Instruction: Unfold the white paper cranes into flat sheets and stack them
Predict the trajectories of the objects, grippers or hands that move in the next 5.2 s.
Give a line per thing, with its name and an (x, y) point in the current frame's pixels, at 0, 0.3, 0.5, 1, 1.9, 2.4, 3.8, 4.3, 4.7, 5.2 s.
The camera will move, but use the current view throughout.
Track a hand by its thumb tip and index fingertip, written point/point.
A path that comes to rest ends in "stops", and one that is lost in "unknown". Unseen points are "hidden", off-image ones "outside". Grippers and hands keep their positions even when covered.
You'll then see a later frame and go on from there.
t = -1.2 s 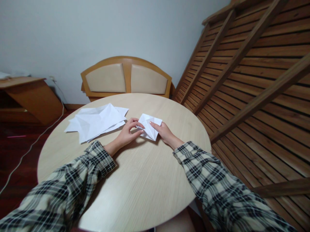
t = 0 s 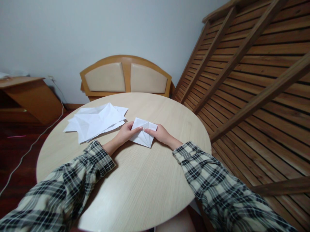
folded white paper crane: (144, 132) (144, 132) (143, 129) (141, 125) (144, 122) (144, 122) (144, 129) (144, 125) (145, 122) (149, 121)
left hand: (143, 128)/(141, 129) (142, 127)/(141, 129) (140, 124)/(139, 126) (139, 122)/(138, 124) (142, 126)/(142, 131) (136, 119)/(139, 130) (141, 126)/(141, 128) (140, 124)/(139, 126) (139, 124)/(131, 109) (143, 133)/(149, 120)
right hand: (144, 131)/(143, 130) (143, 130)/(143, 131) (142, 133)/(142, 131) (142, 132)/(148, 139) (143, 129)/(147, 135) (143, 129)/(147, 135) (146, 124)/(146, 128) (146, 125)/(147, 126) (146, 124)/(147, 124) (148, 123)/(147, 122)

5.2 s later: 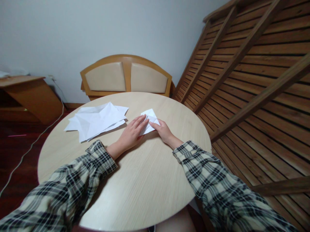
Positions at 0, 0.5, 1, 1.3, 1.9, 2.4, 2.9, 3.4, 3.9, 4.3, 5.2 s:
folded white paper crane: (149, 121) (149, 121) (148, 127) (147, 130) stops
left hand: (144, 133)/(150, 120) (140, 131)/(150, 122) (146, 132)/(149, 122) (145, 129)/(145, 120) (139, 133)/(144, 128) (142, 133)/(145, 129) (141, 135)/(145, 131) (140, 135)/(145, 131) (143, 141)/(146, 132) (142, 141)/(146, 132) (138, 135)/(144, 131)
right hand: (149, 123)/(148, 122) (150, 121)/(148, 121) (152, 126)/(149, 115) (152, 128)/(145, 123) (152, 128)/(147, 126) (153, 128)/(148, 125) (152, 125)/(152, 128) (154, 129)/(150, 129) stops

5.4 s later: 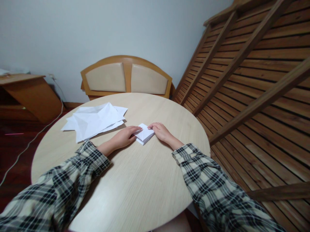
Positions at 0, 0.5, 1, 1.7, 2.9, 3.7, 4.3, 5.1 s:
folded white paper crane: (144, 133) (142, 134) (142, 134) (143, 133) (142, 140) (142, 137) (141, 134) (142, 133)
left hand: (136, 136)/(142, 130) (134, 132)/(139, 126) (135, 129)/(138, 124) (133, 123)/(137, 122) (140, 134)/(138, 134) (139, 135)/(134, 134) (136, 130)/(137, 126) (133, 130)/(138, 130)
right hand: (153, 127)/(147, 130) (146, 127)/(144, 129) (149, 130)/(151, 135) (151, 128)/(148, 128) (146, 132)/(145, 135) (147, 130)/(147, 133) (151, 123)/(148, 127) (148, 131)/(146, 129)

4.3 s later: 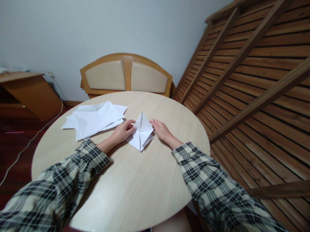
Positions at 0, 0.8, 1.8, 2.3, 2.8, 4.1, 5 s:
left hand: (136, 128)/(137, 125) (133, 129)/(138, 128) (136, 130)/(140, 128) (136, 130)/(140, 128) (138, 132)/(141, 128) (136, 133)/(141, 128) (145, 148)/(147, 136)
right hand: (151, 121)/(148, 125) (148, 130)/(146, 127) (153, 126)/(148, 122) (149, 128)/(146, 125) (148, 131)/(146, 126) (148, 130)/(145, 123) (149, 130)/(149, 115)

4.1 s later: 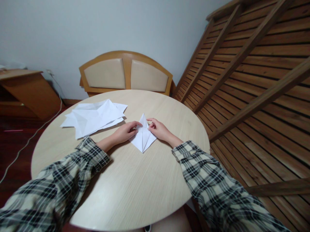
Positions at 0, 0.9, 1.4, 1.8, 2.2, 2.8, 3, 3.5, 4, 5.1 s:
folded white paper crane: (143, 134) (146, 132) (146, 127) (139, 120) (140, 125) (144, 122) (144, 124) (144, 126) (143, 127) (142, 130)
left hand: (136, 131)/(141, 126) (145, 147)/(147, 135) (135, 134)/(144, 130) (135, 123)/(136, 126) (137, 124)/(142, 121) (132, 115)/(145, 122) (132, 117)/(141, 121) (137, 123)/(138, 123) (136, 123)/(136, 123) (140, 133)/(146, 130)
right hand: (148, 129)/(145, 121) (149, 128)/(150, 114) (149, 127)/(147, 115) (151, 120)/(153, 107) (148, 120)/(149, 127) (149, 119)/(151, 124) (148, 121)/(150, 125) (147, 122)/(149, 124) (149, 122)/(147, 119) (148, 122)/(149, 130)

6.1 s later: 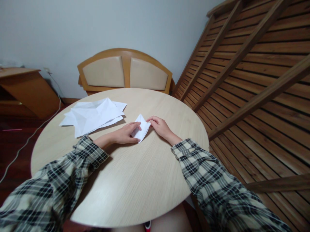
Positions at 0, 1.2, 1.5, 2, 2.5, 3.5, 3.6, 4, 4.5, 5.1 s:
left hand: (137, 140)/(141, 131) (139, 141)/(142, 129) (137, 138)/(141, 125) (143, 138)/(144, 129) (143, 141)/(143, 127) (144, 141)/(144, 127) (145, 142)/(144, 127) (133, 121)/(134, 122) (131, 121)/(133, 122) (133, 128)/(138, 127)
right hand: (150, 121)/(146, 123) (145, 129)/(145, 124) (144, 130)/(144, 130) (143, 132)/(144, 131) (144, 130)/(145, 130) (144, 130)/(144, 129) (144, 131)/(144, 129) (144, 131)/(144, 129) (144, 131)/(144, 129) (146, 129)/(145, 129)

